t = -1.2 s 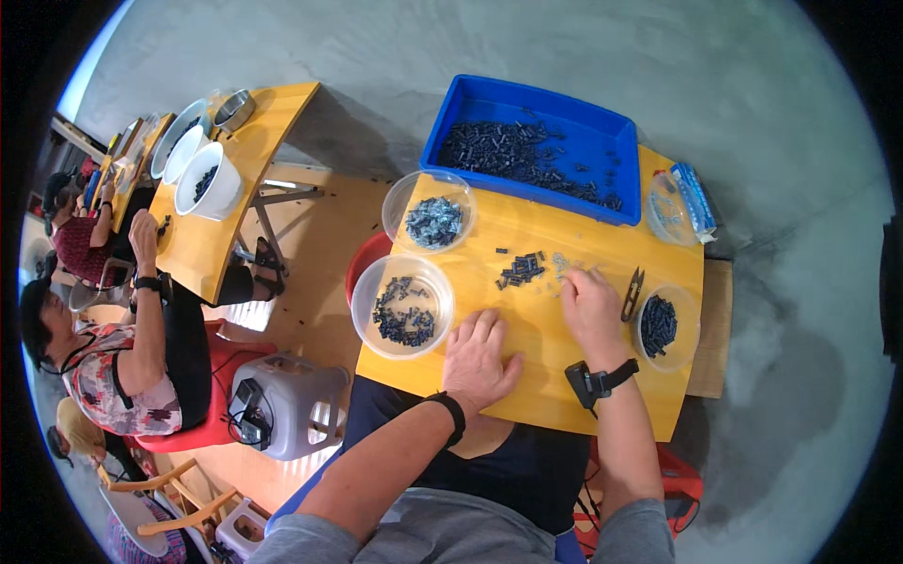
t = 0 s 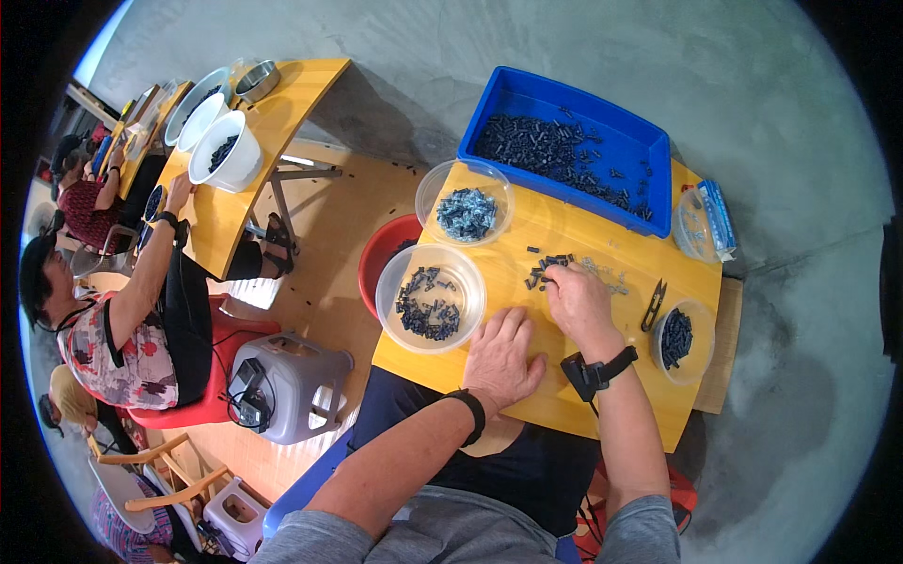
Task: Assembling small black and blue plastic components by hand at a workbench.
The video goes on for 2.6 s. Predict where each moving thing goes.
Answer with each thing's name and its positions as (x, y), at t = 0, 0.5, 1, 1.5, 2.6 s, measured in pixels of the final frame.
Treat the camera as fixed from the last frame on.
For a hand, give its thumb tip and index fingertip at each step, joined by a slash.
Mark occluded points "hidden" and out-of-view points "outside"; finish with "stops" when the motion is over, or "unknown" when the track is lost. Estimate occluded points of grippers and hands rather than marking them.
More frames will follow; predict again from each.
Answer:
small black plastic component: (545, 276) (569, 303) (553, 358) (520, 356) (519, 363)
left hand: (539, 357)/(528, 322) (536, 360)/(527, 324) (532, 363)/(533, 350) (524, 363)/(530, 363) (515, 369)/(520, 365)
right hand: (554, 284)/(552, 278) (573, 310)/(571, 307) (555, 364)/(554, 361) (561, 363)/(562, 361) (609, 338)/(609, 337)

